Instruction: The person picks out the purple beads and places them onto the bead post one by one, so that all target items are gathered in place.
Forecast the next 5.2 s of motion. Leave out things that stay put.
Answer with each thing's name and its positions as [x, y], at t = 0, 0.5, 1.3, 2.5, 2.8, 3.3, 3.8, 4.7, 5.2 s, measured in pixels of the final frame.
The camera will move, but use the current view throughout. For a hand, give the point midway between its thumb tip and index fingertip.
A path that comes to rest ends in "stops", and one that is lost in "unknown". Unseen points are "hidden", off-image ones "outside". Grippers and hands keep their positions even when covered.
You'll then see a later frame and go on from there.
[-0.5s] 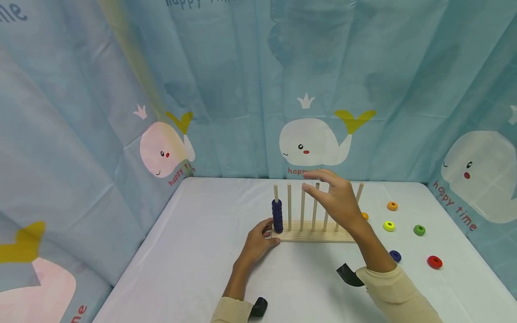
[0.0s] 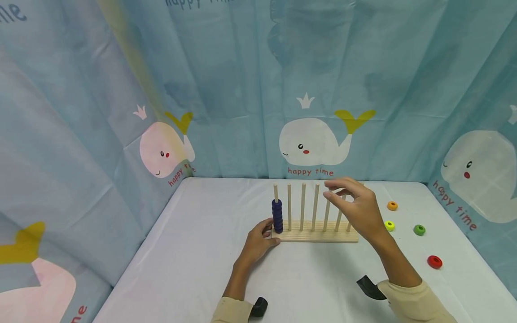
purple bead: [395, 256] [395, 256] [395, 256] [395, 256] [395, 255] [394, 258] [394, 258] [391, 236] [387, 224]
right hand: [322, 190] [339, 204] [371, 226] [390, 250] [390, 253] [388, 259] [389, 259] [386, 239] [382, 224]

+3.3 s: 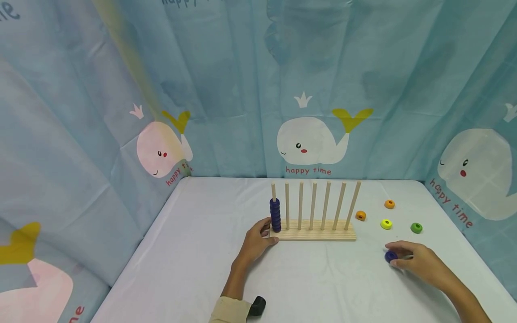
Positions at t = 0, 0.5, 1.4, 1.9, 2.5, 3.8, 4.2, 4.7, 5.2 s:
purple bead: [391, 257] [391, 257] [388, 235] [384, 223] [376, 214] [348, 193] [332, 188] [319, 184] [309, 184]
right hand: [385, 257] [386, 258] [384, 237] [379, 223] [372, 216] [345, 195] [330, 191] [316, 186] [305, 186]

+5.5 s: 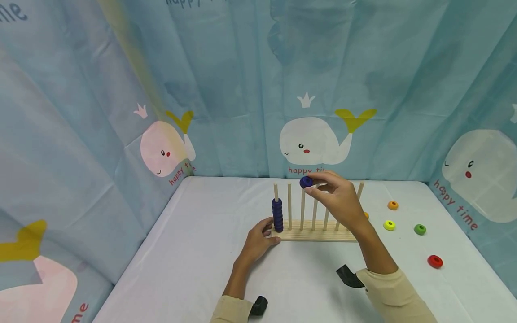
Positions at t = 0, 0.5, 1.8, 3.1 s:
purple bead: [306, 182] [298, 180] [279, 182] [276, 196]
right hand: [302, 185] [295, 182] [275, 183] [292, 181]

